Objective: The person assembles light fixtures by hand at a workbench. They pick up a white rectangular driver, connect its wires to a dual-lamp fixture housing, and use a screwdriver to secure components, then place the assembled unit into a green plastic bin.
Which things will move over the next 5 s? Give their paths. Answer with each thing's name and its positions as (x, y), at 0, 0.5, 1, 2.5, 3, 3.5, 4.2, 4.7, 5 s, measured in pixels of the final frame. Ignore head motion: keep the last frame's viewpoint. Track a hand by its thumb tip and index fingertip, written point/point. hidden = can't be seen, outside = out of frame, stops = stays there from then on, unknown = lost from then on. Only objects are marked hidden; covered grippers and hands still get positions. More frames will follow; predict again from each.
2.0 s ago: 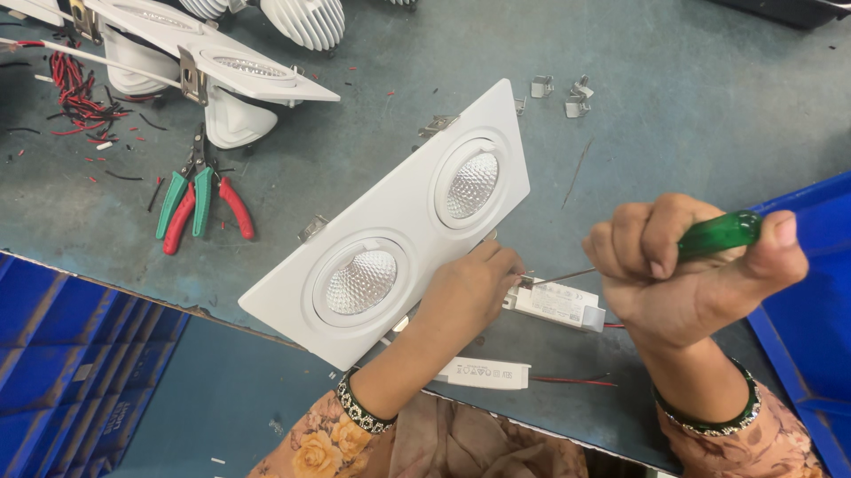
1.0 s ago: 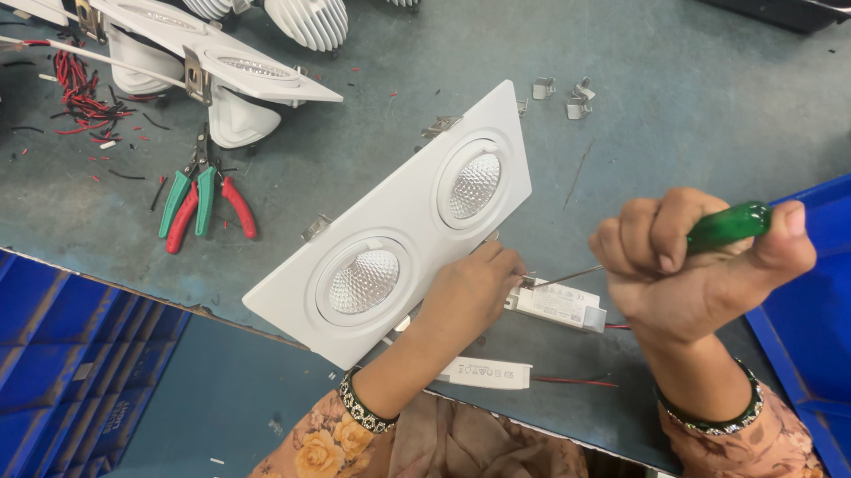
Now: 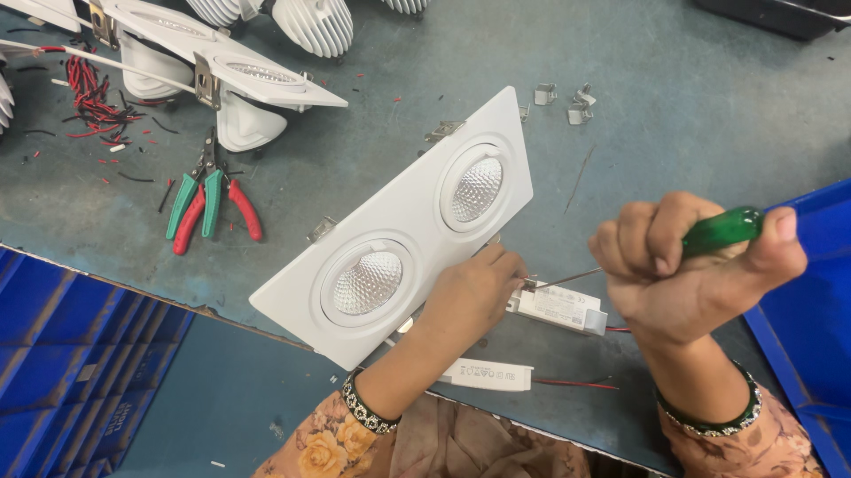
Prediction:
green-handled screwdriver: (682, 246) (663, 259) (663, 277) (698, 276) (717, 258) (696, 278) (684, 293) (669, 294) (669, 295)
left hand: (523, 284)/(518, 278) (518, 294)/(514, 283) (509, 303)/(506, 286) (519, 298)/(518, 287) (520, 291)/(517, 281) (517, 299)/(516, 289) (510, 309)/(513, 301) (513, 310)/(515, 301) (506, 303)/(511, 292)
right hand: (801, 225)/(677, 277) (776, 239)/(659, 288) (774, 264)/(662, 307) (639, 262)/(661, 252) outside/(703, 289) (834, 277)/(687, 307) (812, 283)/(677, 317) (792, 287)/(665, 315) (790, 282)/(665, 316)

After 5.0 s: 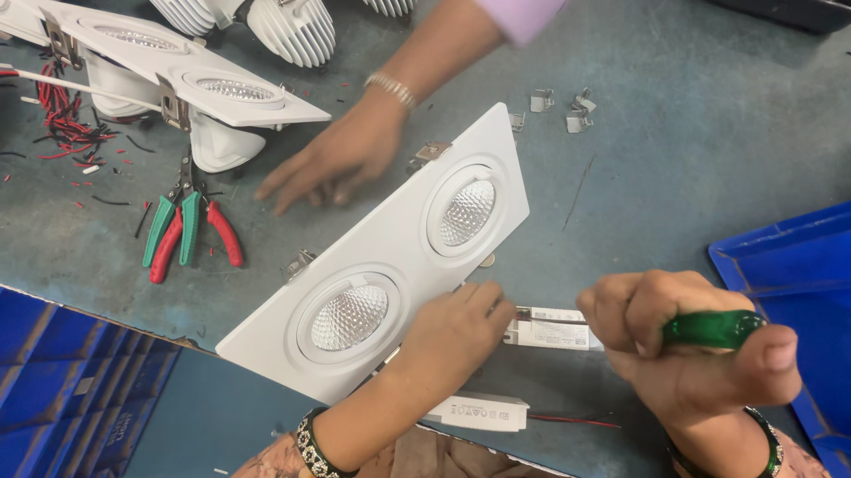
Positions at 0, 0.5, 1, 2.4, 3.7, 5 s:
green-handled screwdriver: (668, 328) (655, 324) (794, 321) (614, 305) stops
white rectangular LED driver: (553, 329) (552, 334) (560, 346) (542, 365) (542, 365) (546, 347)
small grey terminal cover: hidden hidden hidden (571, 200) (605, 245) (518, 326)
left hand: (496, 328)/(501, 316) (506, 334)/(504, 331) (506, 349)/(512, 327) (244, 320)/(244, 308) (247, 305)/(244, 291) (516, 363)/(513, 305)
right hand: (802, 333)/(663, 351) (794, 331)/(654, 347) outside/(723, 332) (578, 203)/(568, 183) (614, 259)/(616, 233) (540, 334)/(528, 310)

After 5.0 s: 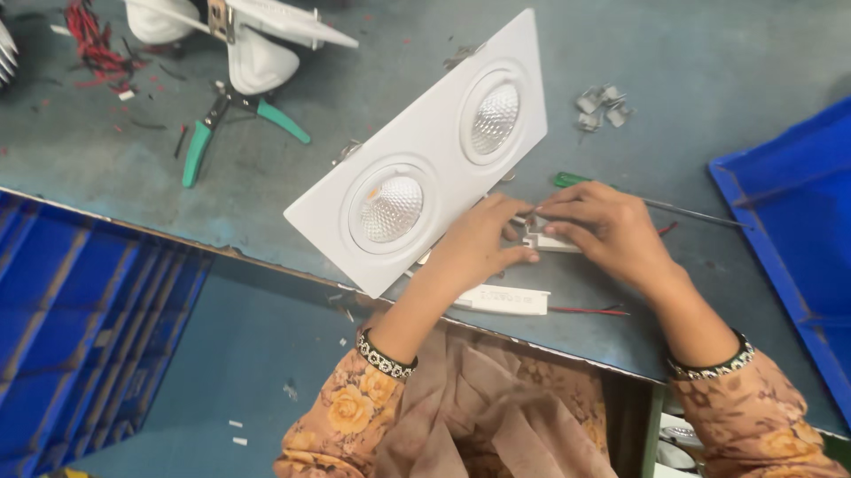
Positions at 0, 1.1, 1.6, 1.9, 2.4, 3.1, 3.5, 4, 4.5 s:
small grey terminal cover: (533, 222) (531, 223) (528, 224) (528, 220) (533, 236) (534, 231) (535, 226) (537, 222) (532, 246)
left hand: (531, 257)/(528, 207) (532, 254)/(530, 208) (522, 248)/(523, 201) (520, 245)/(522, 206) (530, 262)/(524, 214) (530, 240)/(527, 212) (532, 235)/(528, 209) (524, 225)/(524, 203) (494, 277)/(493, 223)
right hand: (552, 228)/(542, 205) (544, 242)/(536, 214) (533, 249)/(535, 223) (534, 246)/(533, 221) (550, 245)/(559, 229) (530, 245)/(552, 216) (531, 237)/(550, 220) (531, 233)/(556, 219) (569, 206)/(576, 183)

